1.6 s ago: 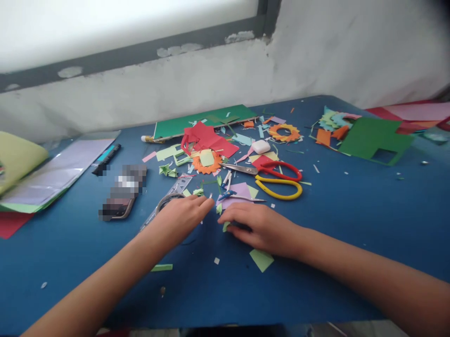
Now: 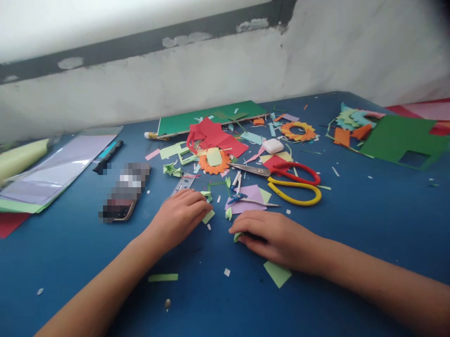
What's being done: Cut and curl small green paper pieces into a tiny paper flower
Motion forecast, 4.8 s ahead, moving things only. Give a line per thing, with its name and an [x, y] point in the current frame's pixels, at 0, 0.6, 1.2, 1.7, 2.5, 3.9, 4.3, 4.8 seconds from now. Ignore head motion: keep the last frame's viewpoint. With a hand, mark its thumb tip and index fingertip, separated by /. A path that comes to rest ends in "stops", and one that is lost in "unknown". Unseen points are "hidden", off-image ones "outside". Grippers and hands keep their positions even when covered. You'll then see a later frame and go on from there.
small folded green paper flower: [238, 237] [238, 236] [238, 235] [237, 235] [238, 235] [225, 222] [215, 213] [193, 195]
left hand: [210, 210]/[212, 213] [206, 205]/[210, 207] [208, 207]/[210, 210] [204, 213]/[205, 219] [227, 239]/[234, 235] [229, 231]/[228, 221] [217, 216]/[217, 200] [194, 196]/[196, 184]
right hand: [242, 239]/[229, 237] [242, 236]/[229, 236] [242, 236]/[230, 236] [243, 237]/[230, 237] [242, 237]/[232, 232] [261, 203]/[256, 202] [263, 203]/[256, 200] [268, 194]/[263, 190]

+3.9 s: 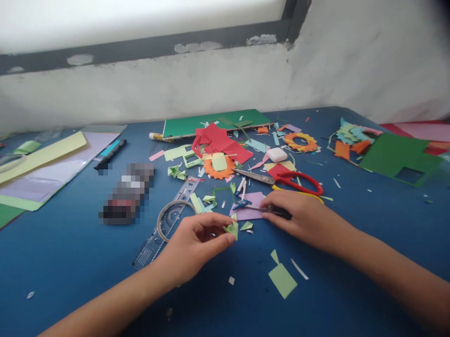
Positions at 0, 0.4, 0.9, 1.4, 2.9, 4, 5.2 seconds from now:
small folded green paper flower: [233, 228] [223, 219] [202, 199] [219, 216] [232, 233] [228, 232] [233, 241]
blue and silver drawing compass: [245, 198] [245, 198] [245, 198] [245, 201] [286, 247] [316, 231] [320, 247]
left hand: [238, 238]/[236, 228] [226, 221]/[224, 206] [204, 201]/[205, 188] [222, 219]/[221, 213] [234, 226]/[240, 225] [229, 223]/[235, 237] [234, 234]/[239, 233]
right hand: [266, 211]/[261, 209] [268, 211]/[261, 208] [274, 202]/[269, 198] [264, 218]/[266, 222] [248, 240]/[242, 254] [255, 240]/[244, 240] [260, 247]/[247, 246]

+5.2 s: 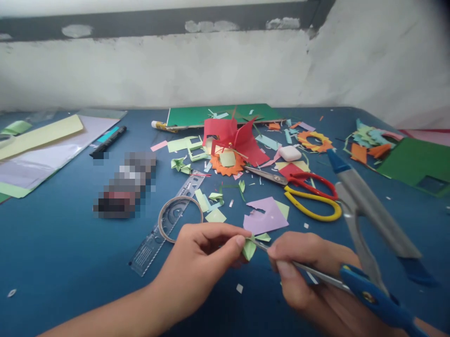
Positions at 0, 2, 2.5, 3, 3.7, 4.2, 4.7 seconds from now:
small folded green paper flower: [249, 247] [252, 248] [251, 249] [254, 255] stops
blue and silver drawing compass: [369, 267] hidden [395, 288] [393, 267] [394, 312] [398, 268] [394, 267]
left hand: [250, 239]/[257, 239] [252, 237]/[261, 237] [254, 238]/[265, 256] [256, 242]/[267, 241] [257, 241]/[270, 248] [257, 241]/[264, 256] [256, 241]/[265, 246]

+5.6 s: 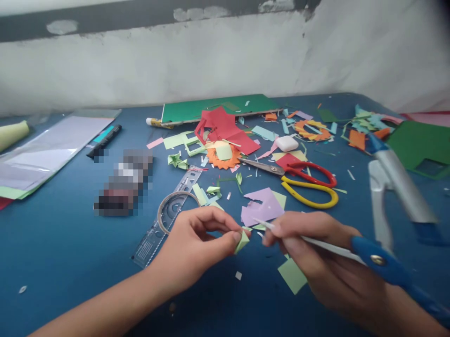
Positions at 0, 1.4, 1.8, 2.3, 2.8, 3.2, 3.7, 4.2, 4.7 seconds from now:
small folded green paper flower: [242, 242] [245, 251] [247, 253] [247, 254] [250, 255] [251, 255] [252, 267] [253, 268] [253, 253]
blue and silver drawing compass: [383, 239] [365, 250] [365, 248] [366, 251] [364, 237] [357, 224] [390, 307] [377, 303] [368, 296]
left hand: [243, 239]/[242, 239] [238, 240]/[252, 249] [238, 249]/[254, 257] [242, 248]/[254, 252] [240, 246]/[253, 252] [238, 241]/[253, 243] [243, 263]/[260, 265] [248, 264]/[267, 268] [261, 269]/[265, 249]
right hand: [279, 235]/[272, 235] [255, 251]/[269, 256] [257, 251]/[274, 256] [258, 252]/[270, 257] [260, 243]/[282, 249] [259, 243]/[287, 242] [265, 268]/[315, 293] [266, 256]/[305, 278] [264, 248]/[295, 261]

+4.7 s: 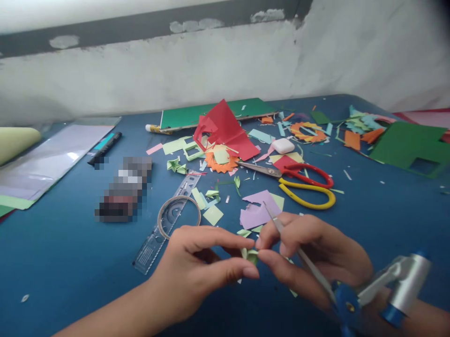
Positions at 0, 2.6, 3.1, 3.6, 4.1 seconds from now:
small folded green paper flower: [250, 256] [256, 251] stops
blue and silver drawing compass: [359, 295] hidden [261, 265] stops
left hand: [259, 271]/[262, 251] [254, 244]/[256, 242] [253, 240]/[253, 238] [252, 245]/[255, 244] [253, 247]/[256, 244]

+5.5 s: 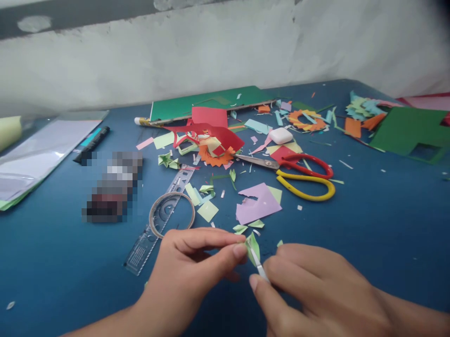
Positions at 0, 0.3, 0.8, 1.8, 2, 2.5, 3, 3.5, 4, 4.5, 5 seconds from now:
small folded green paper flower: [253, 250] [251, 248] [254, 253] [251, 256] [250, 256] [250, 255] [247, 245] [249, 254] [252, 253] [254, 267] [250, 267]
blue and silver drawing compass: [261, 271] [261, 264] [373, 323] [363, 322] [363, 325] [357, 324] [381, 329] [294, 215] [263, 211] stops
left hand: [248, 248]/[251, 247] [247, 249]/[250, 247] [249, 252]/[252, 248] [250, 251]/[252, 247] [250, 251]/[253, 249] [249, 248]/[252, 246] [245, 244]/[246, 243] [250, 251]/[246, 245] [242, 259]/[253, 255] [248, 269]/[259, 280] [241, 264]/[252, 278]
right hand: [270, 278]/[263, 297] [265, 280]/[256, 294] [282, 262]/[272, 286] [268, 246]/[275, 263] [265, 248]/[273, 267] [264, 247]/[271, 266] [269, 247]/[278, 261] [270, 189]/[270, 194] [265, 211]/[256, 215] [261, 263]/[256, 280] [259, 258]/[257, 269]

